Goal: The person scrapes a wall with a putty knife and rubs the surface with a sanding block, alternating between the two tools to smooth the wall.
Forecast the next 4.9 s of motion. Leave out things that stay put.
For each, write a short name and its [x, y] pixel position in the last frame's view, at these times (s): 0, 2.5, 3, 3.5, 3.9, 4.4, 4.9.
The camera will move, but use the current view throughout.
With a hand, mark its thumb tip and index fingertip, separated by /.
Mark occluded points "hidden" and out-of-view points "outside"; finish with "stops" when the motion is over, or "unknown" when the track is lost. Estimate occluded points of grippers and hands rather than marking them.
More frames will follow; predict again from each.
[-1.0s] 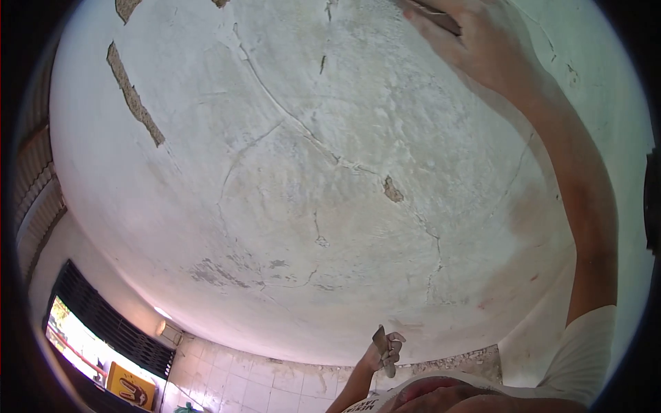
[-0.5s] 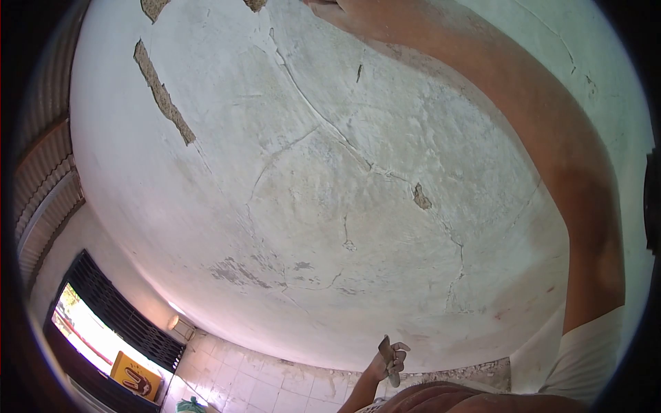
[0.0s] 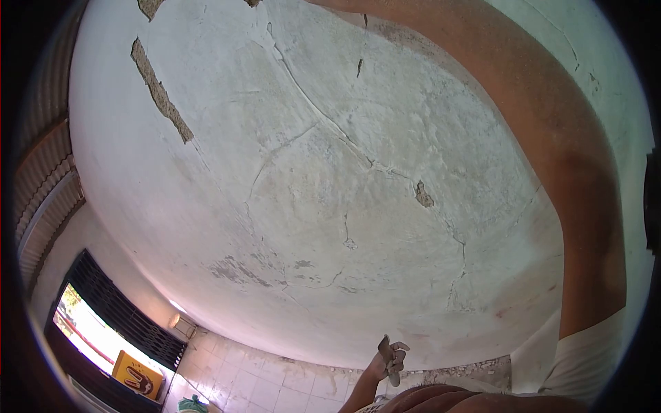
putty knife: [388, 359] hidden [317, 352] [314, 351] [317, 355] [325, 360] [354, 360]
folded sandpaper block: hidden hidden [179, 145] [216, 173] [314, 238] [350, 350] [370, 349]

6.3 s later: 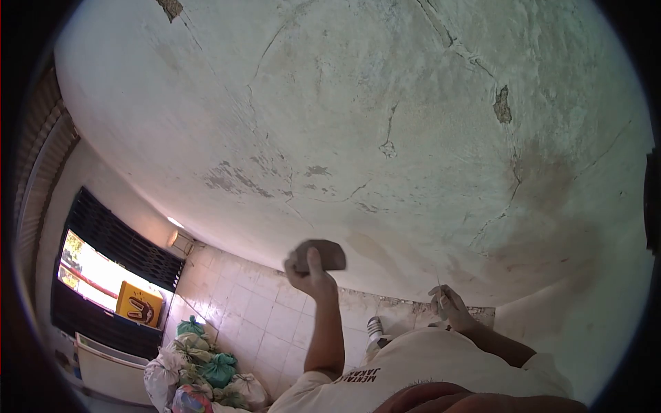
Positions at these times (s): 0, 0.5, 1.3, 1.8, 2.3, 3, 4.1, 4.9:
putty knife: [443, 303] [443, 296] [480, 289] [476, 282] [484, 267] [484, 270] [486, 267] [493, 260]
folded sandpaper block: [320, 256] [365, 179] [350, 206] [350, 206] [348, 206] stops
left hand: [310, 249]/[299, 254] [396, 193]/[391, 170] [370, 219]/[354, 199] stops
right hand: [440, 295]/[431, 296] [442, 302]/[441, 306] [478, 282]/[475, 288] [478, 272]/[474, 280] [485, 259]/[480, 267] [485, 262]/[481, 270] [486, 261]/[481, 269] [493, 251]/[489, 259]

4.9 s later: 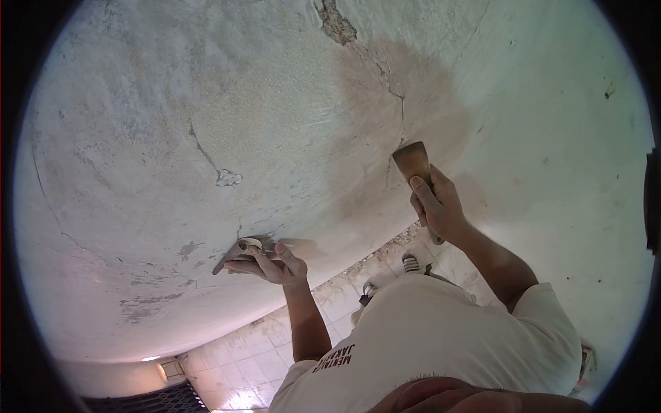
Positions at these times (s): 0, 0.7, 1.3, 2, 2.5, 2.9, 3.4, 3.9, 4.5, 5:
putty knife: [422, 188] [419, 196] [416, 215] [406, 258] [379, 275] [416, 255] [434, 235] [401, 237] [367, 256] [369, 254]
folded sandpaper block: [241, 252] [238, 253] [242, 253] [249, 250] [241, 258] [257, 263] [413, 278] [428, 271] [423, 270] [508, 108]
left hand: [277, 247]/[248, 245] [279, 251]/[250, 246] [268, 253]/[248, 247] [272, 258]/[267, 260] [252, 266]/[251, 272] [261, 281]/[260, 288] [414, 244]/[402, 226] [413, 238]/[415, 234] [368, 251]/[370, 241] [370, 249]/[370, 240]
right hand: [416, 180]/[417, 189] [413, 187]/[412, 194] [410, 199]/[412, 209] [405, 241]/[404, 251] [372, 265]/[377, 274] [410, 246]/[414, 256] [425, 231]/[421, 236] [433, 246]/[418, 228] [439, 276]/[432, 265] [506, 127]/[513, 117]

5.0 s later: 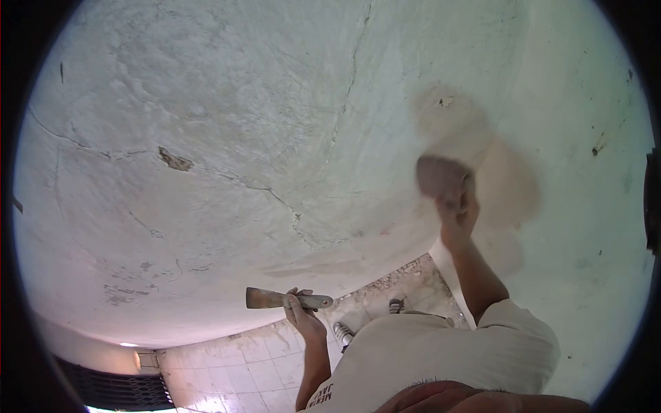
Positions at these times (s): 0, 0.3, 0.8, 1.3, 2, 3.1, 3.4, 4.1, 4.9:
putty knife: [289, 300] [294, 296] [296, 294] [313, 298] [291, 295] [202, 317] [159, 317] [157, 313] [159, 320]
folded sandpaper block: [442, 179] [468, 122] [441, 133] [365, 265] [305, 280] [242, 301] [234, 312] [225, 317] [226, 314]
left hand: [289, 297]/[294, 289] [294, 293]/[299, 285] [300, 290]/[305, 285] [327, 301]/[331, 295] [301, 299]/[307, 289] [244, 310]/[243, 309] [236, 313]/[228, 319] [227, 318]/[222, 309] [226, 314]/[223, 305]
right hand: [436, 200]/[446, 189] [461, 137]/[470, 138] [433, 145]/[439, 151] [370, 268]/[368, 257] [314, 320]/[316, 307] [200, 339]/[205, 307] [172, 358]/[163, 336] [153, 331]/[169, 316] [153, 342]/[173, 327]

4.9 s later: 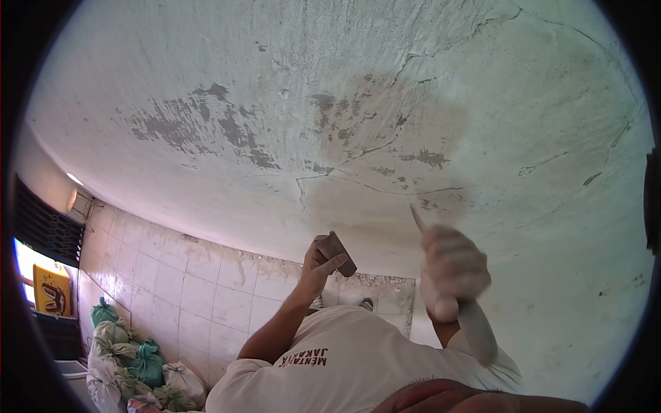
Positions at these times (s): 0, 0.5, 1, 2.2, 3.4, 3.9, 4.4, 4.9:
putty knife: [447, 268] [447, 272] [446, 252] [449, 254] [446, 247] [443, 253] [400, 302] [428, 324]
folded sandpaper block: [337, 255] [342, 254] [340, 261] [340, 264] [338, 268] [339, 275] [349, 291] [346, 253]
left hand: [343, 256]/[335, 241] [349, 256]/[342, 241] [347, 262]/[338, 247] [346, 266]/[339, 250] [345, 270]/[337, 255] [347, 276]/[340, 261] [354, 290]/[346, 282] [362, 247]/[351, 233]
right hand: [443, 313]/[443, 283] [439, 311]/[443, 284] [440, 283]/[439, 260] [449, 287]/[439, 254] [444, 265]/[428, 243] [421, 278]/[415, 244] [386, 313]/[394, 309] [420, 331]/[425, 330]

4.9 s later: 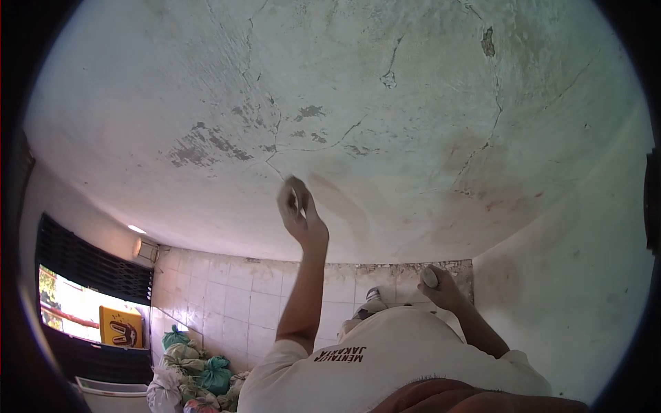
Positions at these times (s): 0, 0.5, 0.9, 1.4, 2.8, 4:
putty knife: [429, 278] [442, 289] [435, 287] [384, 254] [338, 173] [335, 180]
folded sandpaper block: [295, 198] [352, 179] [340, 159] [322, 229] [307, 216] [305, 214]
left hand: [308, 192]/[295, 183] [357, 191]/[342, 166] [351, 166]/[331, 141] [329, 234]/[329, 224] [307, 221]/[311, 217] [306, 221]/[309, 218]
right hand: [421, 286]/[426, 284] [434, 297]/[437, 292] [424, 295]/[429, 288] [386, 256]/[393, 250] [333, 169]/[340, 180] [327, 172]/[337, 190]

